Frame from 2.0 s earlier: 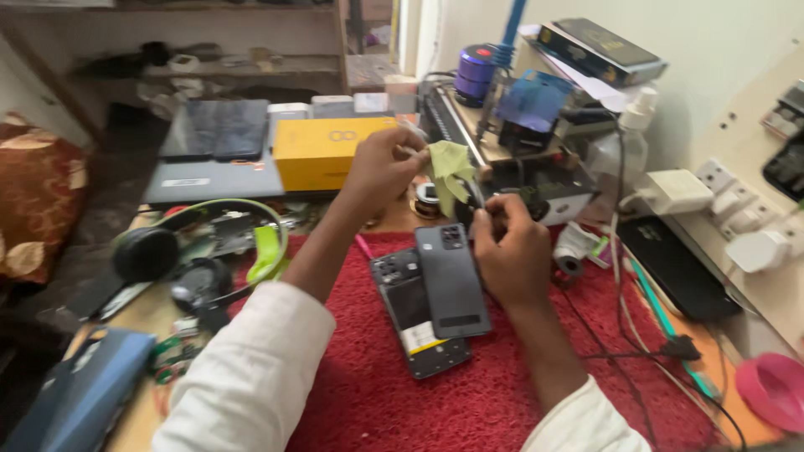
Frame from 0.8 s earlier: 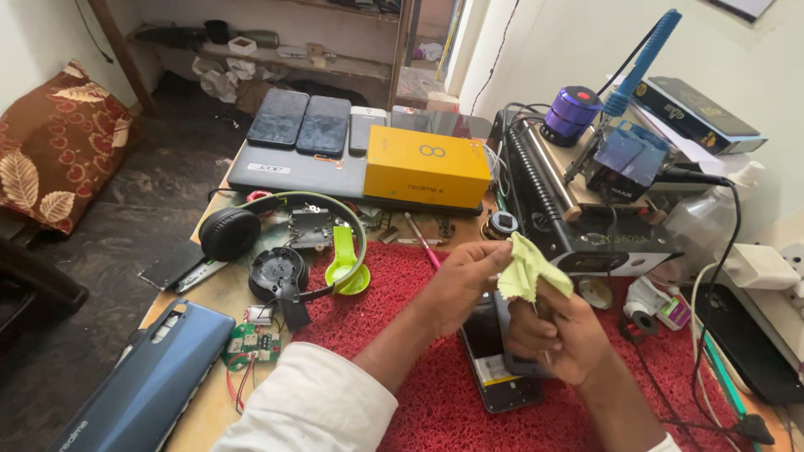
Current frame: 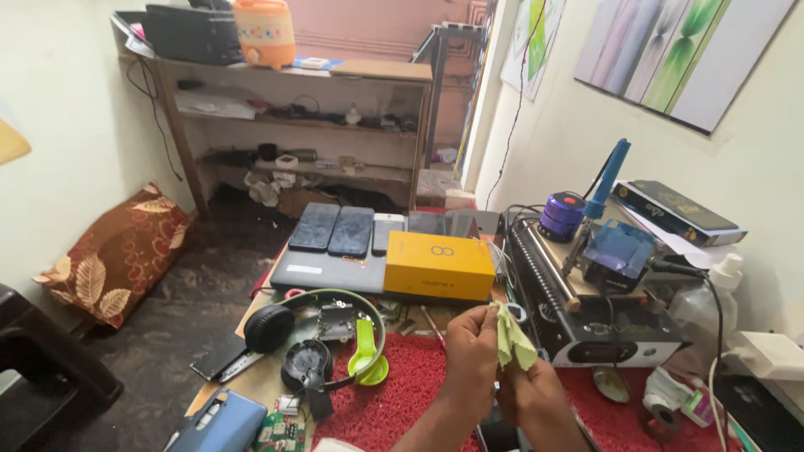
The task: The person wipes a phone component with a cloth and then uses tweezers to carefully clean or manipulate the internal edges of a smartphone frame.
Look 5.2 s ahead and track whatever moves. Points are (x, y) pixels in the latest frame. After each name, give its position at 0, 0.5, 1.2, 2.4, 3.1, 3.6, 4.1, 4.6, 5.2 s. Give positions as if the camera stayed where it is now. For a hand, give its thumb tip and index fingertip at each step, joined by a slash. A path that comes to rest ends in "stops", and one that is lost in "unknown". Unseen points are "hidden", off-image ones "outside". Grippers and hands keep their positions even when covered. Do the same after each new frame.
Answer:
light green cleaning cloth: (513, 338) (390, 127) (497, 352) (459, 351) (488, 346) (479, 347) (478, 357) (407, 299) (428, 349)
metal tweezers: hidden hidden hidden (517, 393) (516, 399) (510, 394) (504, 388) (498, 383) (515, 371)
left hand: (498, 304)/(510, 319) (415, 145)/(391, 143) (472, 326)/(482, 327) (442, 315)/(461, 326) (489, 338)/(495, 352) (476, 325)/(486, 332) (468, 328)/(479, 335) (405, 276)/(424, 276) (428, 310)/(417, 327)
right hand: (504, 357)/(493, 365) (516, 364)/(508, 388) (524, 350)/(520, 357) (517, 369)/(492, 390) (515, 366)/(513, 400) (492, 360)/(499, 374) (494, 374)/(482, 387) (513, 383)/(498, 412) (504, 377)/(507, 369)

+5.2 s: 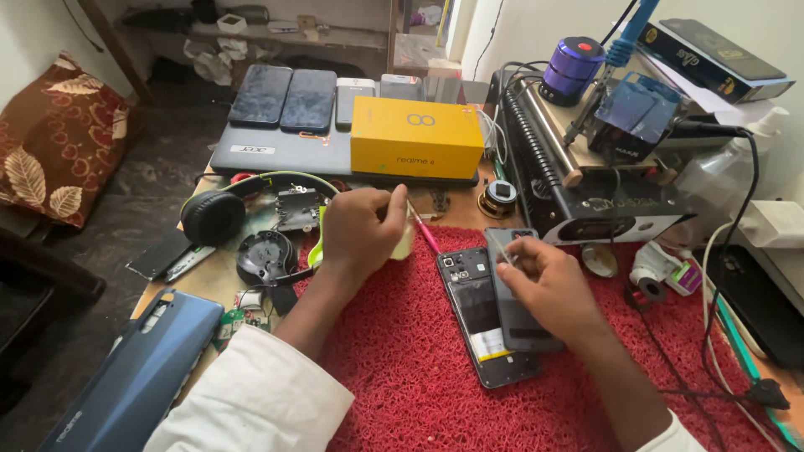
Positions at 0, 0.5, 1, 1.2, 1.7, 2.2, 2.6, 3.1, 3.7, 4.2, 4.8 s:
light green cleaning cloth: (403, 239) (363, 236) stops
metal tweezers: (507, 257) (548, 251) (562, 263) (575, 256) (641, 211) (499, 192) (419, 258) (402, 268) (400, 271) (399, 269) (417, 251)
dark grey phone back cover: (518, 295) (530, 291) (544, 288) (553, 305) (565, 251) (432, 222) (373, 198) (371, 196) (367, 194) (365, 189) (390, 181)
opened phone with exposed battery: (481, 318) (481, 318) (490, 323) (492, 319) (546, 341) (507, 326) stops
left hand: (406, 195)/(395, 216) (445, 238)/(441, 232) (455, 342)/(489, 261) (455, 342)/(474, 242) (514, 331)/(514, 245) (399, 183)/(452, 183) (327, 162)/(393, 165) (312, 161)/(388, 160) (299, 166)/(394, 166) (296, 164)/(382, 153) (356, 159)/(406, 155)
right hand: (495, 264)/(498, 256) (528, 269)/(553, 251) (548, 287)/(575, 262) (567, 281)/(578, 272) (597, 226)/(597, 223) (462, 195)/(468, 188) (426, 287)/(417, 266) (407, 285)/(410, 279) (404, 289)/(411, 287) (403, 289)/(410, 285) (422, 269)/(425, 264)

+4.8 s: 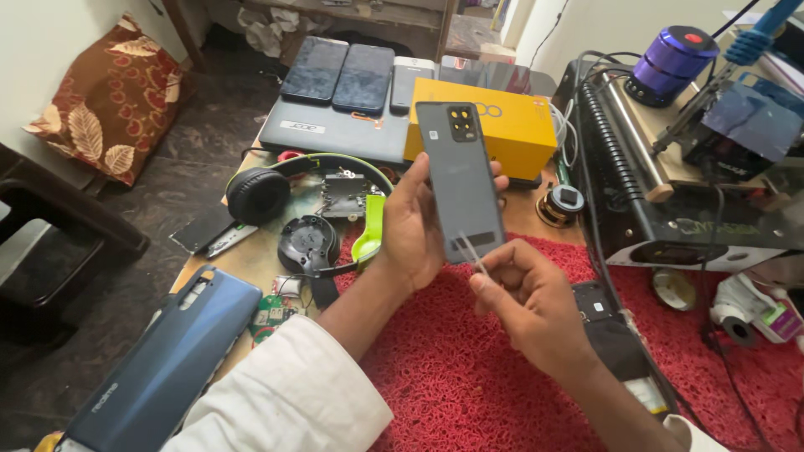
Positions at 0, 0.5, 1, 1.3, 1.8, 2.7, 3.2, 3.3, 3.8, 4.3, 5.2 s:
metal tweezers: (476, 261) (532, 246) (534, 257) (579, 230) (528, 229) (529, 238) (520, 237) (520, 237) (517, 236) (519, 229) (523, 232)
dark grey phone back cover: (460, 182) (472, 201) (475, 212) (501, 261) (455, 207) (447, 202) (441, 206) (440, 206) (436, 206) (436, 200) (439, 199)
left hand: (421, 154)/(477, 152) (472, 186)/(459, 159) (423, 159)/(482, 162) (497, 222)/(517, 223) (457, 197)/(458, 194) (474, 208)/(480, 191) (477, 218)/(481, 215) (477, 219)/(479, 214) (473, 220)/(477, 207) (470, 215)/(475, 189) (475, 217)/(481, 192)
right hand: (481, 283)/(484, 277) (522, 260)/(509, 248) (515, 259)/(512, 257) (560, 222)/(564, 217) (534, 247)/(528, 230) (532, 257)/(529, 228) (522, 260)/(514, 230) (521, 260)/(514, 229) (519, 256)/(514, 224) (524, 250)/(520, 223) (526, 249)/(525, 236)

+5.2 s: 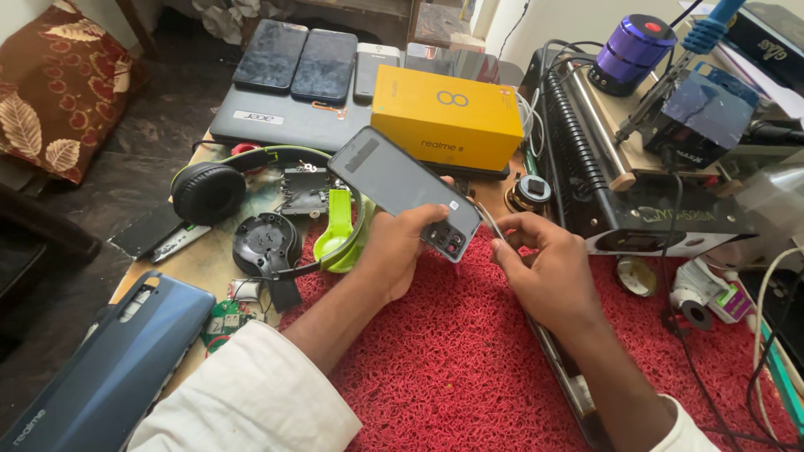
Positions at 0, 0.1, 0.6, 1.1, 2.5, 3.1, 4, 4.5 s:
metal tweezers: (492, 225) (491, 225) (496, 218) (491, 214) (493, 242) (504, 250) (496, 257) (492, 256)
dark grey phone back cover: (406, 192) (404, 193) (403, 192) (404, 192) (443, 172) stops
right hand: (495, 243)/(494, 228) (495, 244)/(492, 232) (497, 238)/(489, 223) (509, 226)/(500, 211) (500, 254)/(499, 237) (498, 258)/(500, 250) (489, 265)/(495, 256) (492, 264)/(494, 253)

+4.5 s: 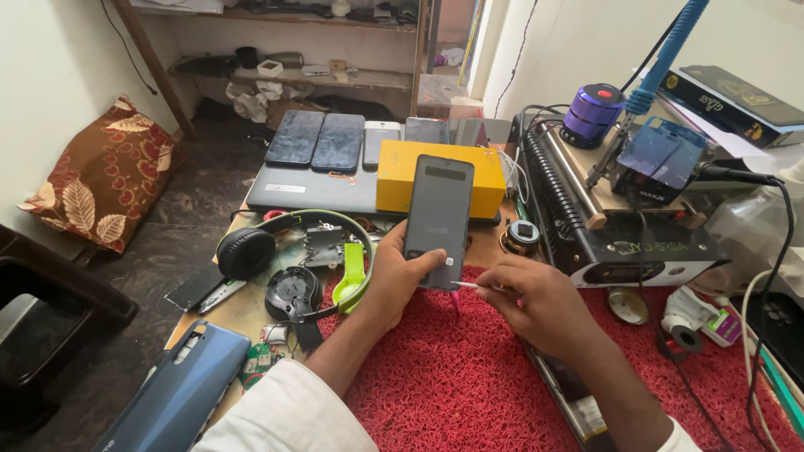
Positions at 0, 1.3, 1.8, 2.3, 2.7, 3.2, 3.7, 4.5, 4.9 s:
metal tweezers: (480, 288) (478, 290) (477, 291) (474, 287) (472, 288) (477, 282) (493, 273) stops
dark grey phone back cover: (437, 222) (438, 220) (440, 220) (438, 219) (439, 218) (433, 217) (420, 226) stops
right hand: (480, 294)/(482, 285) (478, 303)/(480, 285) (476, 299)/(477, 288) (477, 292)/(479, 284) (476, 294)/(480, 285) (481, 292)/(485, 276) (487, 282)/(491, 272) (493, 277)/(494, 269) (492, 276)/(492, 269)

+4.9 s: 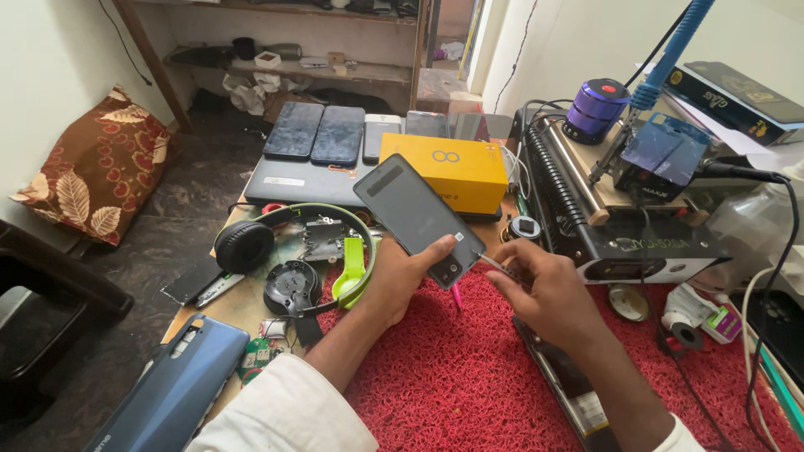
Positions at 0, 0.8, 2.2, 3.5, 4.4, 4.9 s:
metal tweezers: (498, 266) (496, 266) (508, 263) (494, 280) (485, 276) (481, 274)
dark grey phone back cover: (418, 220) (420, 220) (426, 218) (443, 235) stops
left hand: (449, 242)/(446, 235) (449, 241)/(446, 235) (453, 245)/(446, 233) (447, 265)/(441, 222) stops
right hand: (494, 272)/(494, 265) (488, 269)/(488, 258) (495, 265)/(498, 258) (486, 285)/(493, 276) stops

